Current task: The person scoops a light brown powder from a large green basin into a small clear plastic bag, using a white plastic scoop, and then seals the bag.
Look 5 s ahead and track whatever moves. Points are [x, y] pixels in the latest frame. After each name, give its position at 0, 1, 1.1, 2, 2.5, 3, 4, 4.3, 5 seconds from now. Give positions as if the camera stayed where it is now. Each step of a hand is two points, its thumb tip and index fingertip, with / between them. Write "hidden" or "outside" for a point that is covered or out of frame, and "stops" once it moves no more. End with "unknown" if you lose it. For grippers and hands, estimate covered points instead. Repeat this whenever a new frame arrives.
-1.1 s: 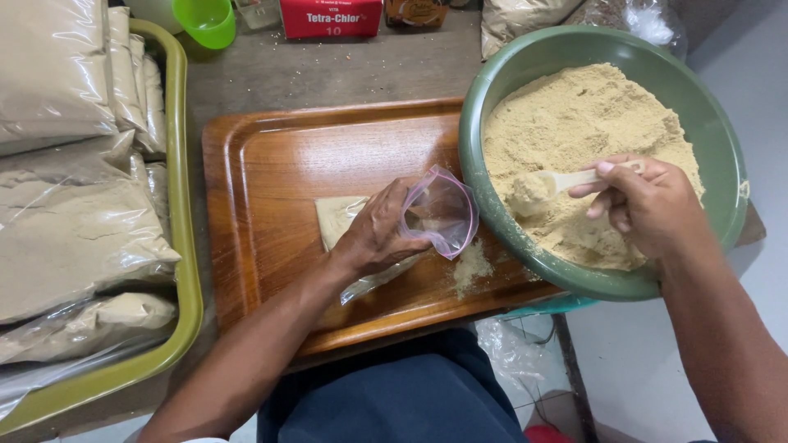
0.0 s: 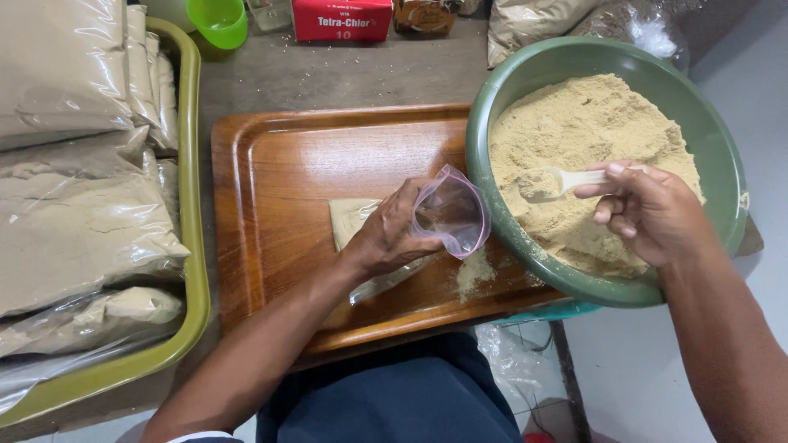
white plastic scoop: [564, 181] [464, 216] [458, 219] [565, 168] [540, 185] [546, 176] [496, 196] [458, 216] [552, 180]
right hand: [609, 170]/[592, 178] [494, 227]/[481, 215] [483, 242]/[469, 226] [575, 178]/[573, 166] [559, 178]/[546, 182] [587, 160]/[572, 167] [544, 178]/[518, 184] [489, 245]/[473, 230] [564, 201]/[559, 188]

